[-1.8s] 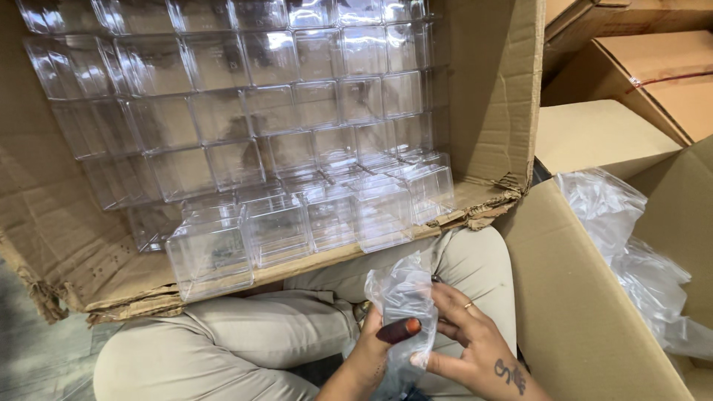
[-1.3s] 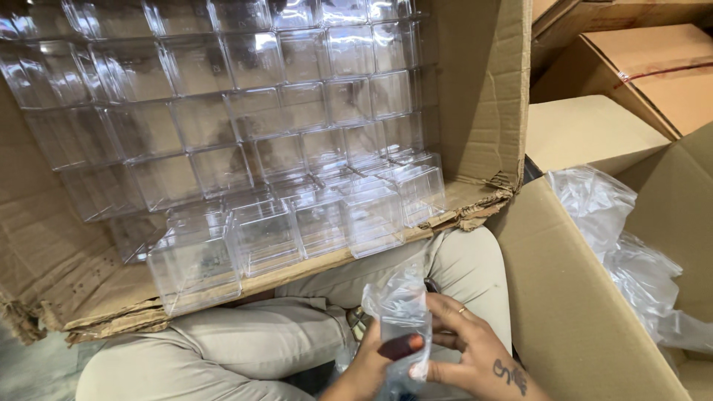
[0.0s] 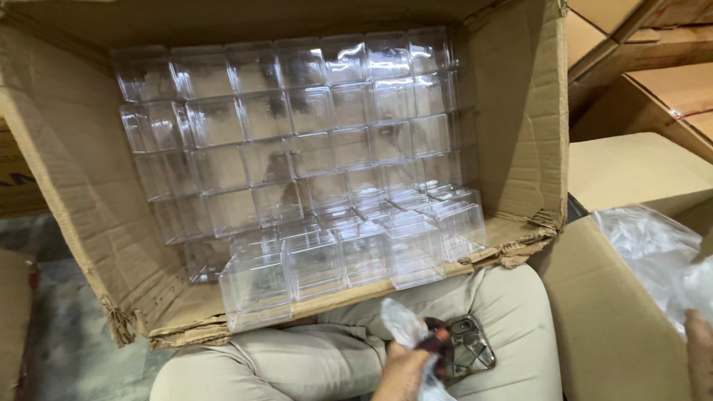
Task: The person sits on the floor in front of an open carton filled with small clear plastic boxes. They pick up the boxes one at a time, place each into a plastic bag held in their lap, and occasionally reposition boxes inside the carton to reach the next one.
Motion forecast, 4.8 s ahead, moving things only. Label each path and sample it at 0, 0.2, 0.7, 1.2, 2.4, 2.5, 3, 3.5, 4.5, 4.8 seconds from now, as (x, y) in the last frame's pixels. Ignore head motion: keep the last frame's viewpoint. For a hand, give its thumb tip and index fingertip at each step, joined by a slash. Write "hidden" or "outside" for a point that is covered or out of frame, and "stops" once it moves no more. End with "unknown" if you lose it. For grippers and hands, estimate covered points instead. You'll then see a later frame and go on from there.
bunch of thin plastic bags: (414, 345) (407, 371) (373, 394) (407, 345) (400, 380) (396, 388) (402, 382) outside hidden hidden
clear plastic bag: hidden hidden hidden hidden hidden hidden hidden hidden (458, 351) (525, 350)
left hand: (441, 342)/(437, 323) (397, 322)/(403, 313) (314, 322)/(320, 310) (397, 372)/(380, 325) (390, 362)/(376, 338) (387, 365)/(370, 330) (394, 386)/(392, 321) outside/(402, 349) outside outside/(453, 398)
right hand: (648, 310)/(702, 289) (654, 319)/(706, 307) outside (419, 399)/(436, 344) (436, 345)/(438, 332) (432, 355)/(439, 339) (435, 353)/(433, 340) (405, 397)/(396, 375) (481, 316)/(469, 299) outside/(575, 395)

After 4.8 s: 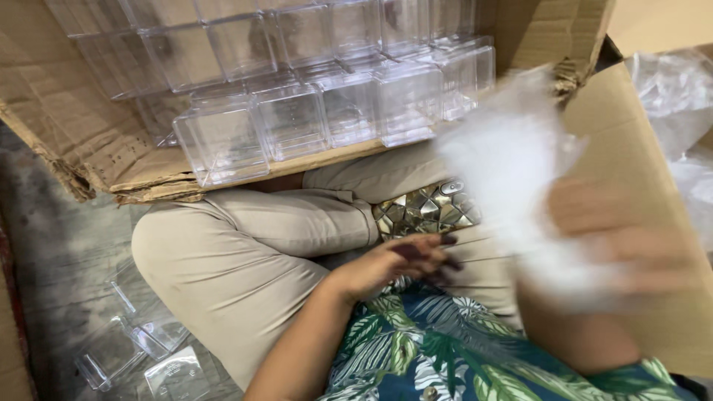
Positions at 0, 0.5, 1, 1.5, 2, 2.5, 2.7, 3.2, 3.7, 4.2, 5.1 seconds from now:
bunch of thin plastic bags: hidden (378, 242) (391, 265) (399, 265) (391, 250) (386, 260) (362, 260) (289, 223) (356, 237) (362, 240) (363, 230)
clear plastic bag: hidden hidden hidden hidden hidden (408, 213) (370, 199) (313, 224) (387, 248) (619, 148) hidden
small clear plastic box: hidden hidden hidden hidden hidden hidden hidden (236, 142) (368, 194) hidden hidden
left hand: (410, 250)/(436, 248) (387, 220)/(386, 195) (375, 214)/(358, 206) (403, 234)/(393, 209) (388, 221)/(374, 194) (365, 212)/(374, 201) (315, 210)/(328, 198) (267, 197)/(236, 175) (343, 220)/(340, 201) (363, 223)/(367, 195) (358, 214)/(352, 199)
right hand: (548, 244)/(565, 229) (393, 340)/(395, 315) (414, 219)/(422, 215) (416, 223)/(416, 205) (436, 211)/(440, 197) (454, 189)/(435, 201) (421, 177)/(432, 180) (260, 155)/(271, 136) (393, 175)/(380, 182) (709, 183)/(684, 176) (411, 216)/(414, 186)

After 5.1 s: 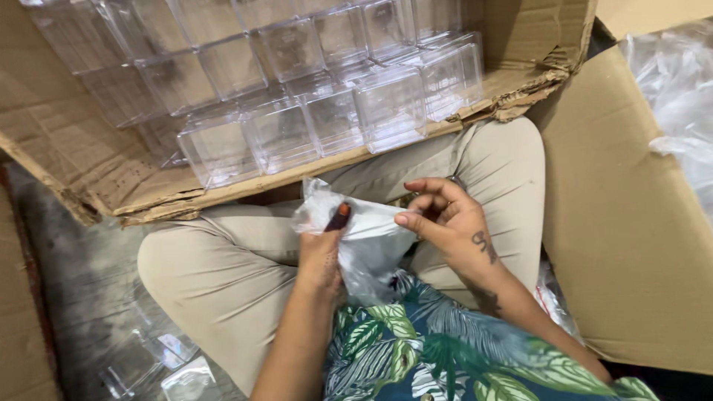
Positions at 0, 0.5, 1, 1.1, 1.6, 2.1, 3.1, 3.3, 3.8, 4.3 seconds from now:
bunch of thin plastic bags: (356, 236) (363, 249) (371, 247) (370, 249) (367, 253) (396, 244) (385, 245) (380, 245) (324, 203) (373, 229)
clear plastic bag: hidden hidden hidden hidden hidden (396, 185) (412, 247) (409, 258) (377, 271) outside
left hand: (353, 220)/(347, 205) (366, 232)/(356, 212) (371, 228)/(371, 222) (373, 228)/(364, 220) (364, 221)/(367, 223) (371, 196)/(388, 192) (375, 203)/(378, 190) (367, 199)/(375, 180) (350, 195)/(356, 190) (382, 206)/(365, 162)
right hand: (401, 220)/(404, 189) (391, 231)/(387, 212) (403, 203)/(412, 220) (401, 205)/(407, 217) (391, 215)/(386, 230) (408, 155)/(424, 143) (429, 188)/(422, 168) (422, 195)/(418, 173) (442, 202)/(428, 218) outside

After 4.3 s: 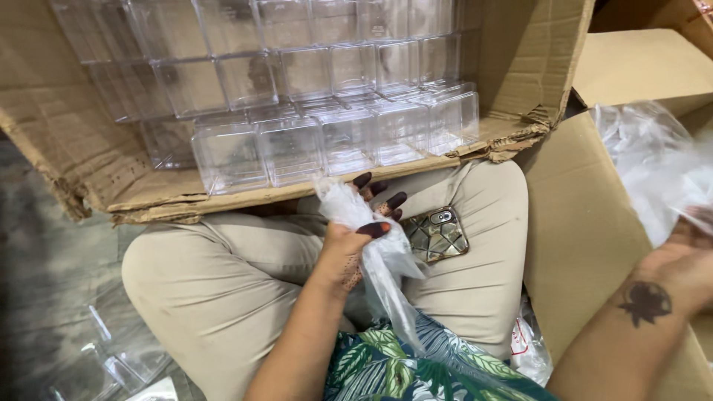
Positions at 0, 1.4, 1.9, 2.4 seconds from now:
bunch of thin plastic bags: (373, 251) (385, 266) (378, 256) (377, 259)
left hand: (385, 228)/(370, 186) (350, 222)/(363, 214) (342, 205)/(358, 197) (332, 204)/(346, 190)
right hand: outside (435, 208)/(423, 213) (333, 153)/(348, 115) (341, 177)/(347, 145)

